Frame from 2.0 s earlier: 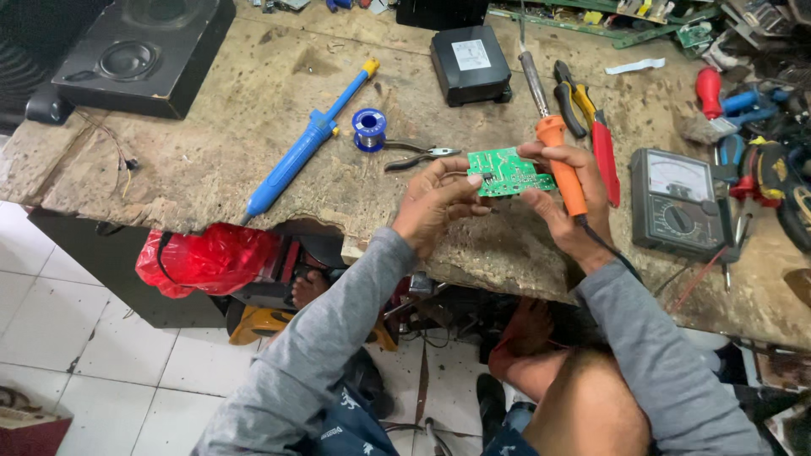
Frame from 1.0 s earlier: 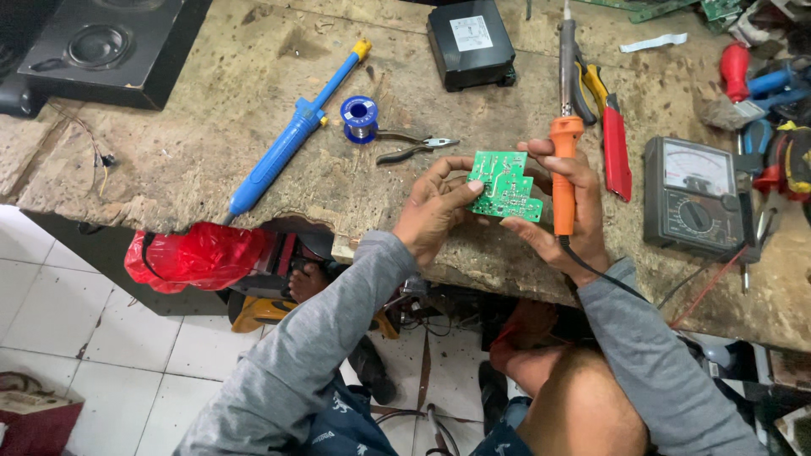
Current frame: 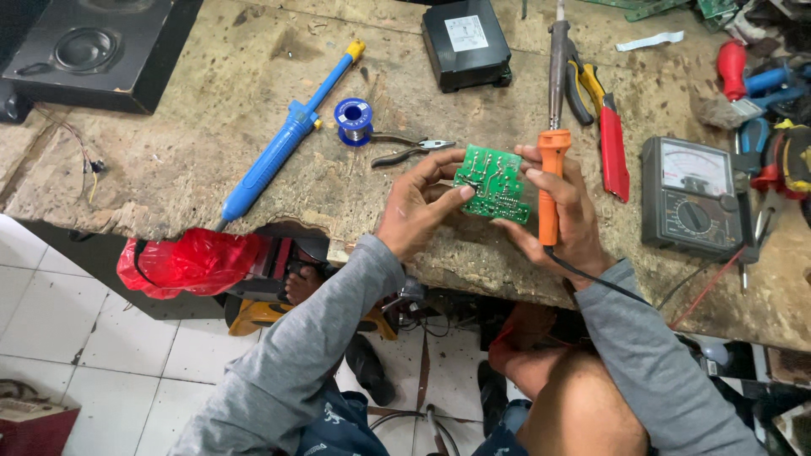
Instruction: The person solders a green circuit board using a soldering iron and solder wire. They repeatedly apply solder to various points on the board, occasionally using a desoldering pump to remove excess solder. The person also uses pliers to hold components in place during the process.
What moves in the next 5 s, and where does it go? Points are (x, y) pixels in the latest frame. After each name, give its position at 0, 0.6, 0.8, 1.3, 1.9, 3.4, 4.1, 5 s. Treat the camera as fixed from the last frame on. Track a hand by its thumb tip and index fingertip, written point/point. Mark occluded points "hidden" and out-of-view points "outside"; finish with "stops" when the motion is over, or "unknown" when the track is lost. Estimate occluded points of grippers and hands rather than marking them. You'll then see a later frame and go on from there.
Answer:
green circuit board: (492, 184) (466, 170) stops
orange-handled soldering iron: (554, 143) (563, 135) (605, 149) (609, 178) (612, 177) (615, 184) (554, 165) (598, 176)
blue spool of solder wire: (355, 122) (355, 122) (355, 122) (355, 122) (355, 122) (446, 199) (494, 242) (415, 156)
left hand: (472, 188)/(466, 150) (455, 201)/(448, 125) (458, 203)/(449, 129) (462, 202)/(447, 130) (466, 200)/(449, 122) (465, 209)/(450, 185) (512, 258)/(515, 220) (440, 157)/(422, 143)
right hand: (493, 218)/(528, 170) (512, 199)/(543, 164) (615, 178)/(617, 165) (646, 179)/(630, 179) (650, 176)/(630, 177) (661, 179)/(636, 188) (532, 221)/(558, 175) (628, 179)/(619, 176)

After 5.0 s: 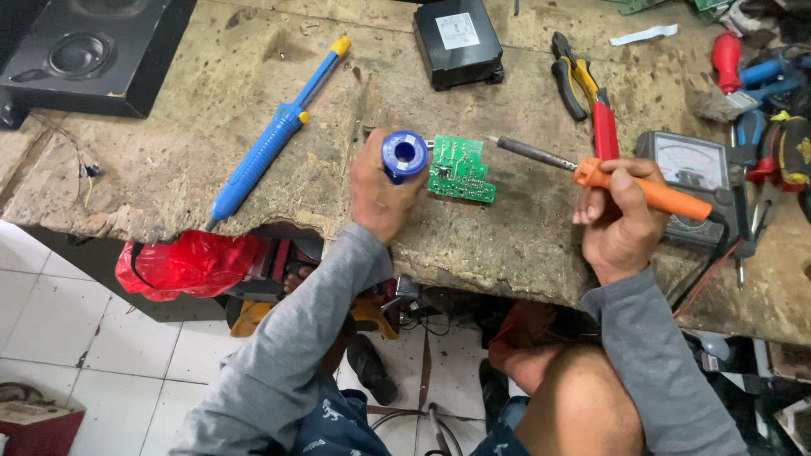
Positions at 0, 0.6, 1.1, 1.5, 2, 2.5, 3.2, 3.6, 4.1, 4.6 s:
orange-handled soldering iron: (589, 172) (585, 178) (578, 175) (575, 175) (574, 175) (573, 174) (573, 174) (573, 173) (577, 173) (582, 174)
right hand: (619, 176)/(610, 172) (612, 175)/(608, 173) (605, 172)/(603, 171) (601, 171)/(603, 170) (600, 172)/(600, 171) (601, 170)/(599, 169) (600, 171)/(599, 170) (599, 171)/(598, 170) (606, 170)/(601, 169) (613, 169)/(605, 172)

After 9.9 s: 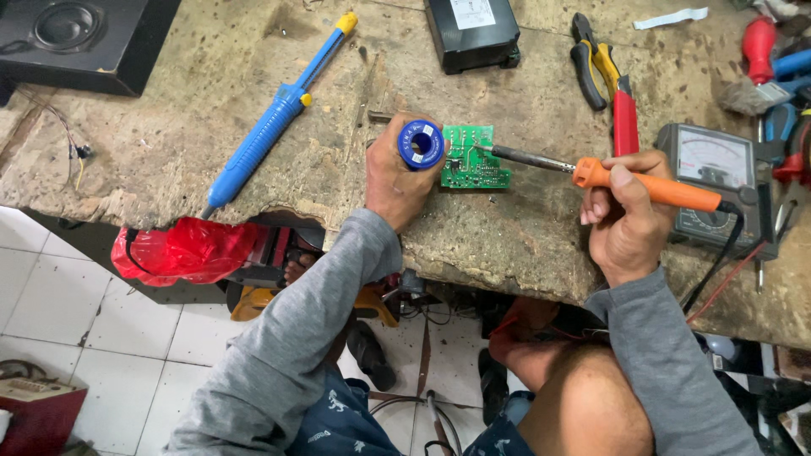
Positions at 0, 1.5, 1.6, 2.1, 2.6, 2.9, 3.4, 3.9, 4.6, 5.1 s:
orange-handled soldering iron: (588, 172) (585, 175) (585, 175) (586, 175) (592, 172) (587, 173) (603, 167) (593, 168) (532, 124) (534, 120)
blue spool of solder wire: (421, 144) (423, 144) (423, 145) (416, 142) (418, 143) (417, 143) (402, 136) (403, 136) (418, 154) (416, 150)
left hand: (449, 142)/(435, 131) (449, 142)/(435, 133) (448, 142)/(435, 132) (445, 137)/(430, 126) (449, 139)/(431, 131) (448, 140)/(432, 131) (433, 131)/(412, 127) (435, 132)/(412, 131) (449, 154)/(429, 143) (448, 149)/(424, 139)
right hand: (616, 173)/(619, 170) (613, 175)/(615, 173) (614, 175)/(616, 173) (615, 176)/(617, 172) (622, 172)/(622, 169) (616, 172)/(616, 170) (639, 171)/(632, 166) (623, 173)/(618, 163) (486, 185)/(507, 139) (497, 173)/(513, 136)

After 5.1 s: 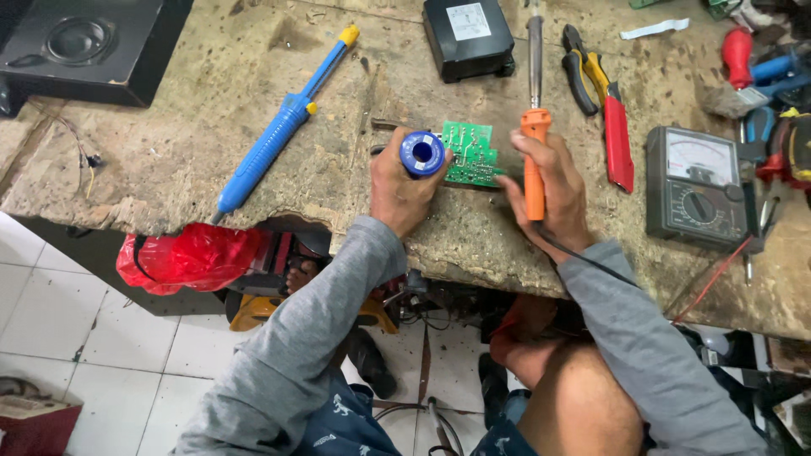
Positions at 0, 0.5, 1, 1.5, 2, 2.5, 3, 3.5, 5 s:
orange-handled soldering iron: (535, 123) (523, 167) (570, 141) (616, 152) (590, 160) (579, 161) stops
blue spool of solder wire: (422, 153) (476, 200) (422, 157) (394, 145) stops
left hand: (452, 151)/(429, 142) (505, 206)/(488, 185) (449, 160)/(436, 146) (429, 142)/(410, 139) stops
right hand: (500, 173)/(515, 138) (518, 240)/(512, 189) (548, 168)/(556, 162) (649, 150)/(644, 153) (621, 155)/(616, 158) (605, 155)/(608, 159) (597, 157)/(602, 157) (596, 156)/(603, 157) (594, 166)/(600, 161)

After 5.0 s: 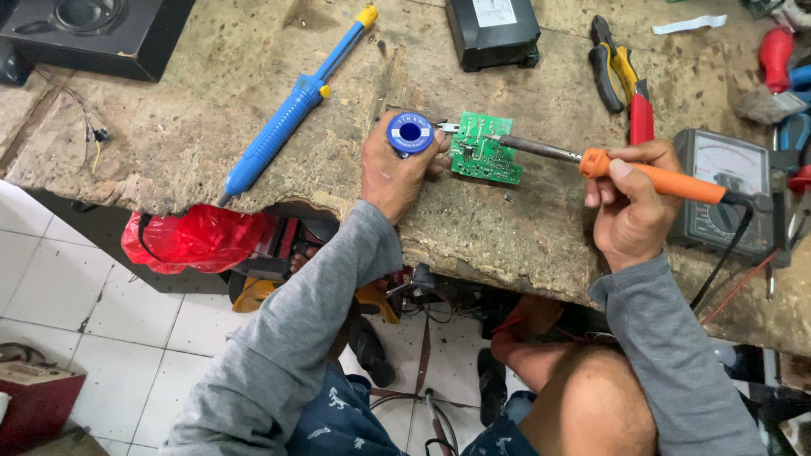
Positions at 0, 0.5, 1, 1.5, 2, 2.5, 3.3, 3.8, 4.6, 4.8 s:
orange-handled soldering iron: (596, 163) (591, 163) (593, 162) (611, 156) (597, 158) (610, 169) (596, 168) (593, 168) (599, 169) (606, 167)
blue spool of solder wire: (411, 134) (412, 135) (412, 133) (403, 130) (398, 130) (424, 146) stops
left hand: (444, 132)/(426, 130) (447, 134)/(428, 134) (446, 133)/(427, 133) (436, 124)/(420, 125) (432, 125)/(418, 126) (456, 147)/(435, 144) stops
right hand: (616, 168)/(623, 163) (613, 167)/(619, 163) (616, 164)/(621, 162) (641, 159)/(637, 156) (624, 161)/(623, 157) (647, 161)/(638, 169) (627, 162)/(629, 166) (623, 162)/(626, 167) (630, 162)/(635, 166) (639, 162)/(635, 166)

